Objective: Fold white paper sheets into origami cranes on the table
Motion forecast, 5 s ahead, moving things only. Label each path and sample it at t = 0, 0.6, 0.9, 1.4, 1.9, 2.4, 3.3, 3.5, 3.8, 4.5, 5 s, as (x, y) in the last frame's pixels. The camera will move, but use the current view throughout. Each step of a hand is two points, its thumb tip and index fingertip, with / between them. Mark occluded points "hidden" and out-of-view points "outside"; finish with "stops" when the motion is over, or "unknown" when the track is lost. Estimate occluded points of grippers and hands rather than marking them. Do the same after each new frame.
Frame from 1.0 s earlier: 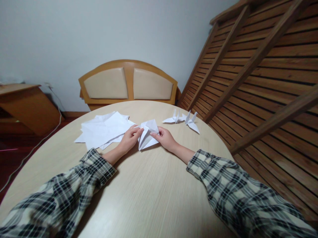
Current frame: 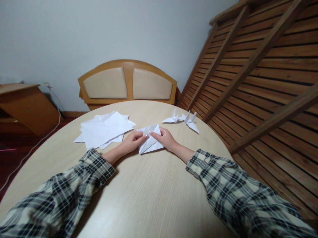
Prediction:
partly folded white origami paper: (150, 139) (151, 137) (153, 135) (156, 130) (153, 133) (150, 127) (150, 124) (150, 123) (150, 125) (151, 129) (144, 125)
left hand: (148, 136)/(143, 144) (149, 136)/(139, 144) (149, 137)/(142, 145) (148, 134)/(143, 142) (150, 141)/(144, 149) (146, 134)/(142, 143) (144, 131)/(140, 141) (141, 128)/(140, 137) (142, 130)/(141, 117) (141, 137)/(148, 123) (140, 129)/(139, 136)
right hand: (150, 133)/(149, 133) (152, 131)/(151, 131) (154, 128)/(154, 128) (158, 124)/(158, 124) (154, 126)/(154, 128) (154, 127)/(154, 132) (158, 123)/(157, 132) (156, 125)/(158, 133) (155, 126)/(158, 135) (152, 129)/(153, 135) (150, 132)/(147, 124)

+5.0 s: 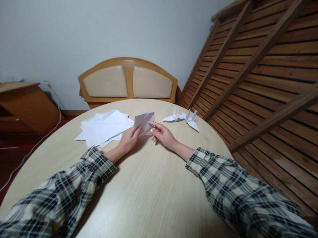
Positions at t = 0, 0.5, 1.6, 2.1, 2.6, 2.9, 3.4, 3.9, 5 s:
left hand: (141, 127)/(140, 134) (142, 128)/(143, 130) (145, 131)/(146, 130) (146, 131)/(146, 134) (146, 130)/(148, 135) (145, 127)/(149, 136) (148, 134)/(148, 137) stops
right hand: (151, 131)/(147, 122) (156, 132)/(148, 127) (152, 132)/(149, 129) (153, 130)/(151, 129) (154, 127)/(154, 130) (153, 127)/(155, 129) (154, 127)/(157, 129) stops

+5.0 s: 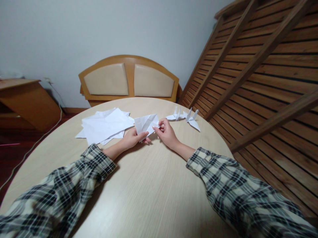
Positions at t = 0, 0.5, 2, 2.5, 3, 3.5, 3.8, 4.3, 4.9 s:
right hand: (153, 127)/(159, 125) (157, 124)/(160, 125) (151, 129)/(150, 135) (152, 127)/(154, 134) (153, 125)/(155, 133) (151, 128)/(153, 134) (151, 130)/(151, 129) (154, 125)/(153, 131) (158, 121)/(157, 128)

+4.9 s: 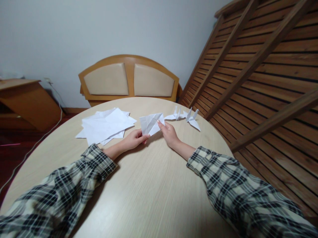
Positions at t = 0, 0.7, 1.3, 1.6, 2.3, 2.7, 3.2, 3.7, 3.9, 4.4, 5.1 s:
partly folded white origami paper: (152, 124) (151, 125) (148, 123) (151, 124) (151, 126) (151, 127) (152, 128) (152, 128) (152, 128) (151, 130) (149, 133)
left hand: (150, 136)/(148, 141) (152, 138)/(149, 144) (150, 135)/(148, 139) (151, 138)/(149, 141) (142, 124)/(145, 122) (143, 128)/(144, 121) (144, 133)/(148, 131) (144, 132)/(147, 132) (147, 131)/(146, 132) (148, 130)/(144, 124) (148, 130)/(146, 129)
right hand: (158, 121)/(157, 128) (158, 121)/(159, 132) (151, 127)/(152, 132) (157, 122)/(157, 129) (157, 122)/(157, 129) (156, 123)/(157, 130) (155, 124)/(157, 131) (155, 124)/(157, 131) (155, 124)/(156, 131) (152, 127)/(155, 134) (151, 130)/(153, 136)

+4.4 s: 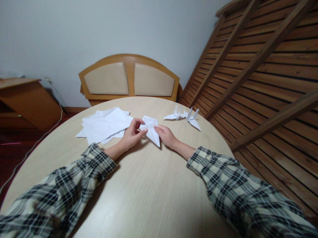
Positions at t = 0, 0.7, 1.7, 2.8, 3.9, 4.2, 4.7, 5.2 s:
partly folded white origami paper: (151, 130) (149, 133) (150, 129) (149, 130) (144, 123) (142, 122) stops
left hand: (148, 130)/(144, 124) (149, 130)/(146, 128) (144, 124)/(144, 131) (145, 126)/(143, 141) (141, 122)/(140, 136) (137, 119)/(139, 134) (141, 120)/(141, 137) (137, 118)/(141, 136)
right hand: (153, 126)/(155, 133) (151, 129)/(154, 136) (149, 131)/(149, 133) (148, 133)/(149, 135) (149, 130)/(152, 136) (149, 131)/(154, 138) (145, 137)/(150, 144) (147, 134)/(153, 143)

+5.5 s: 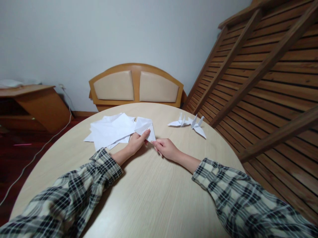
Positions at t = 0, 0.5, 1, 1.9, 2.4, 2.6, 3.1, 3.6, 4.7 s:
partly folded white origami paper: (145, 128) (145, 129) (148, 129) (155, 142) (153, 149) (153, 150) (153, 151) stops
left hand: (150, 130)/(146, 141) (150, 131)/(146, 140) (156, 138)/(151, 145) (150, 134)/(149, 132) (148, 140)/(150, 136) (147, 141)/(150, 139) (146, 144)/(150, 146) (148, 147)/(150, 147) (144, 159)/(147, 151)
right hand: (151, 142)/(156, 152) (149, 145)/(155, 155) (154, 137)/(160, 145) (158, 135)/(159, 138) (159, 144)/(153, 141) (160, 145)/(154, 143) (160, 146)/(155, 144) (163, 142)/(159, 146) (160, 143)/(159, 148)

